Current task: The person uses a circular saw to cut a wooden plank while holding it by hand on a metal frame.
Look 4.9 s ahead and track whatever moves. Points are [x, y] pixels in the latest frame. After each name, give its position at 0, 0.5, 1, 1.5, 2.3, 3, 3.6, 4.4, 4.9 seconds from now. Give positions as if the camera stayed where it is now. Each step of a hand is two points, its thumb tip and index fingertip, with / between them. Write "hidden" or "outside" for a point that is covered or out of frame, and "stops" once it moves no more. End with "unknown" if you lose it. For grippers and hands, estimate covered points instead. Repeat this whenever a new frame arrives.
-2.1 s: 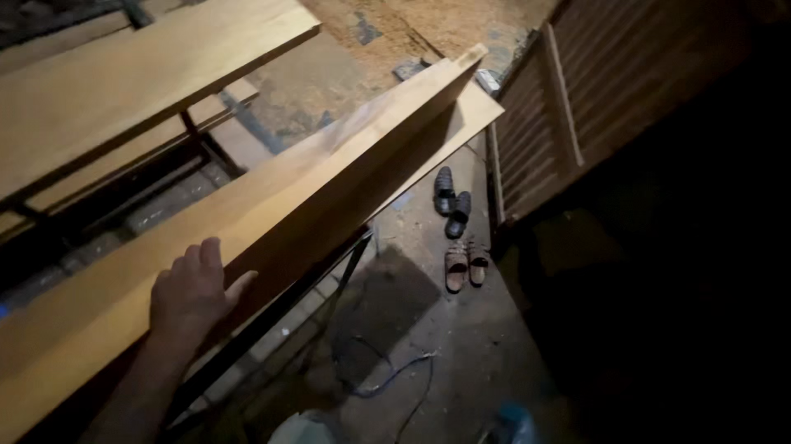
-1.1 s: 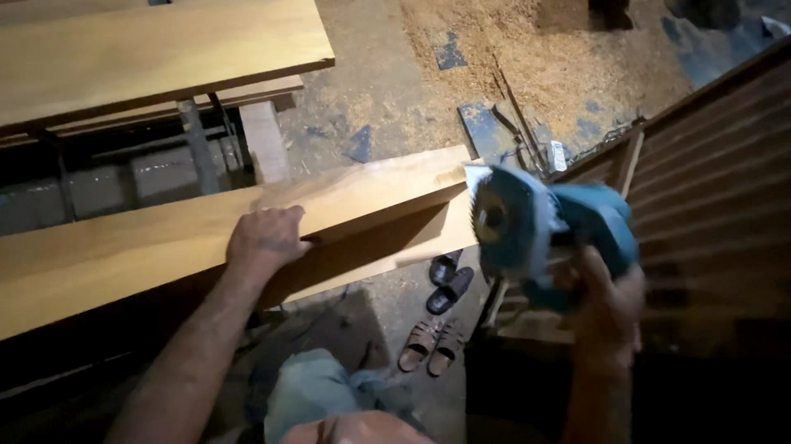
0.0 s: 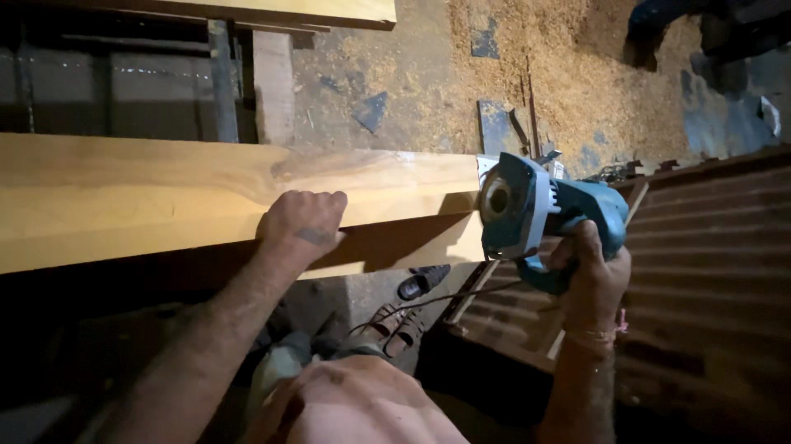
teal circular saw: [546, 220] [544, 207] [545, 214] [542, 207] [538, 206] [537, 206] [533, 202] stops
right hand: [589, 222]/[569, 242] [586, 215]/[569, 231] [591, 214]/[573, 226] [588, 214]/[571, 232] [580, 216]/[563, 231] [579, 217]/[565, 225] [577, 213]/[563, 226] stops

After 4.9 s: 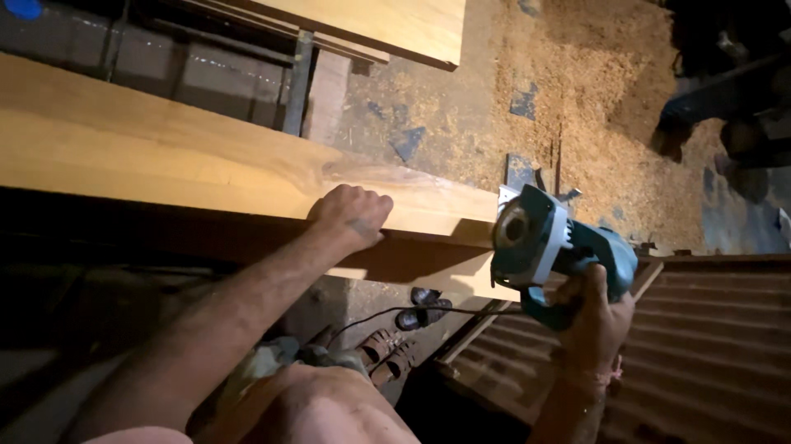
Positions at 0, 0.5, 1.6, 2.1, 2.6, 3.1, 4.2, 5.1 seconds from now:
teal circular saw: [556, 250] [557, 254] [553, 252] [554, 243] [549, 249] [547, 248] [545, 245] [544, 238]
right hand: [600, 272]/[583, 280] [599, 270]/[581, 275] [596, 272]/[578, 276] [596, 262]/[581, 273] [593, 265]/[577, 271] [591, 265]/[574, 272] [591, 264]/[573, 266] [591, 259]/[575, 263]

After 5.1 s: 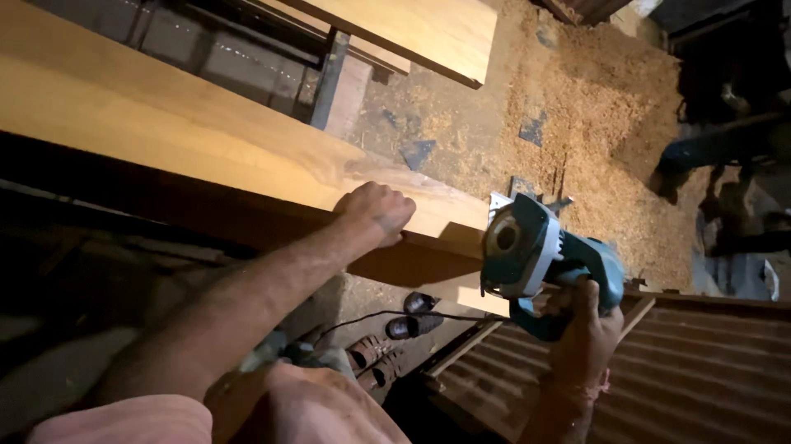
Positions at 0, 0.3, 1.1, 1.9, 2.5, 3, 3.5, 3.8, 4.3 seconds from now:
teal circular saw: [546, 260] [546, 264] [539, 256] [536, 264] [534, 257] [534, 259] [536, 259] [557, 278] [534, 271]
left hand: [392, 233]/[388, 221] [393, 231]/[390, 219] [394, 233]/[390, 217] [395, 230]/[392, 219] [397, 228]/[396, 217] [395, 229]/[394, 217] [397, 230]/[395, 216] [397, 234]/[395, 208] [328, 210]/[325, 183]
right hand: [590, 286]/[574, 289] [594, 290]/[575, 286] [585, 286]/[572, 283] [582, 287]/[562, 286] [582, 281]/[557, 292] [578, 281]/[560, 284] [581, 283]/[563, 288] [611, 301]/[591, 300] [572, 294]/[551, 298]

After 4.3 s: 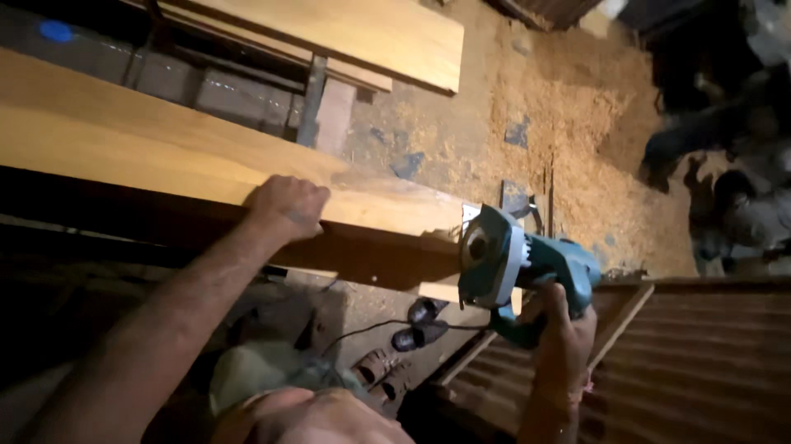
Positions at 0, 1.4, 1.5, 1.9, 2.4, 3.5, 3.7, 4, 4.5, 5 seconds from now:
teal circular saw: [522, 268] [509, 258] [505, 257] [503, 253] [499, 250] stops
left hand: [319, 230]/[314, 204] [328, 235]/[328, 220] [331, 237]/[329, 220] [330, 231]/[332, 220] [331, 232]/[332, 221] [337, 233]/[337, 219] [338, 232]/[335, 219] [338, 228]/[339, 218] stops
right hand: [559, 285]/[542, 292] [550, 275]/[535, 279] [546, 273]/[533, 282] [544, 270]/[526, 283] [540, 267]/[523, 275] [545, 265]/[528, 272] [544, 264]/[527, 277] [542, 265]/[528, 280] [540, 262]/[525, 266] [539, 262]/[524, 272]

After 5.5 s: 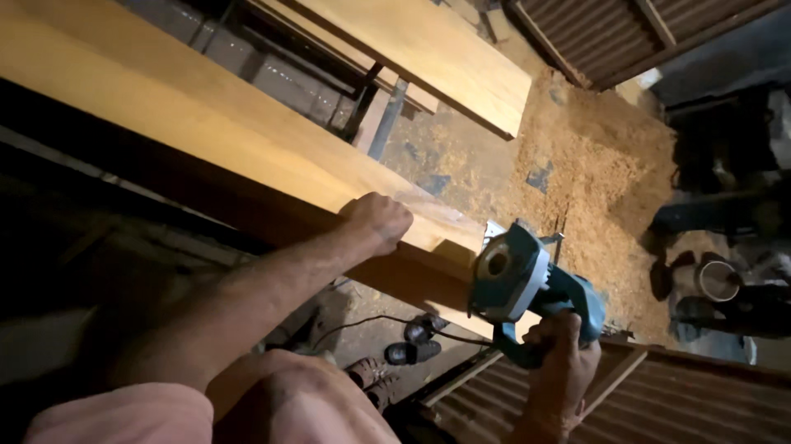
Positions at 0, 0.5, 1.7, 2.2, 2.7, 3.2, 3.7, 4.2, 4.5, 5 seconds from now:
teal circular saw: [530, 286] [530, 283] [526, 279] [527, 282] [518, 279] [517, 279] [513, 278] [512, 270] [515, 282] [542, 296]
left hand: [386, 238]/[388, 229] [386, 236]/[388, 230] [391, 236]/[392, 228] [392, 231]/[393, 228] [393, 229]/[396, 225] [389, 233]/[390, 232] [379, 225]/[381, 219] [380, 226]/[383, 220] [376, 232]/[380, 220] [370, 220]/[374, 216]
right hand: [575, 311]/[555, 315] [575, 310]/[555, 315] [571, 307]/[552, 309] [574, 307]/[553, 311] [567, 305]/[547, 305] [561, 303]/[539, 313] [541, 299]/[518, 310] [545, 295]/[524, 306] [561, 301]/[541, 309] [595, 317]/[577, 320]

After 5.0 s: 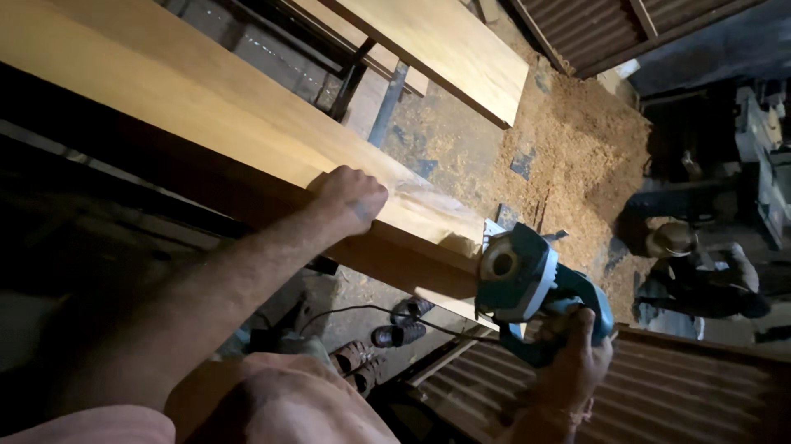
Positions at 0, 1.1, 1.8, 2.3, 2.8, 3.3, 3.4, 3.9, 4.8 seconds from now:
teal circular saw: [536, 289] [517, 267] [515, 263] [513, 260] [509, 264] [507, 258] [507, 256] [503, 260] [503, 253]
left hand: [362, 208]/[365, 204] [356, 213]/[355, 204] [364, 209]/[367, 205] [364, 214]/[366, 206] [367, 207]/[370, 203] [368, 207]/[373, 202] [369, 209]/[375, 200] [367, 207]/[372, 201] [377, 203]/[378, 200]
right hand: [588, 310]/[569, 312] [561, 288]/[544, 296] [562, 287]/[544, 294] [561, 284]/[543, 292] [559, 281]/[542, 290] [561, 280]/[542, 287] [559, 282]/[541, 286] [555, 277]/[538, 283] [556, 274]/[537, 279]

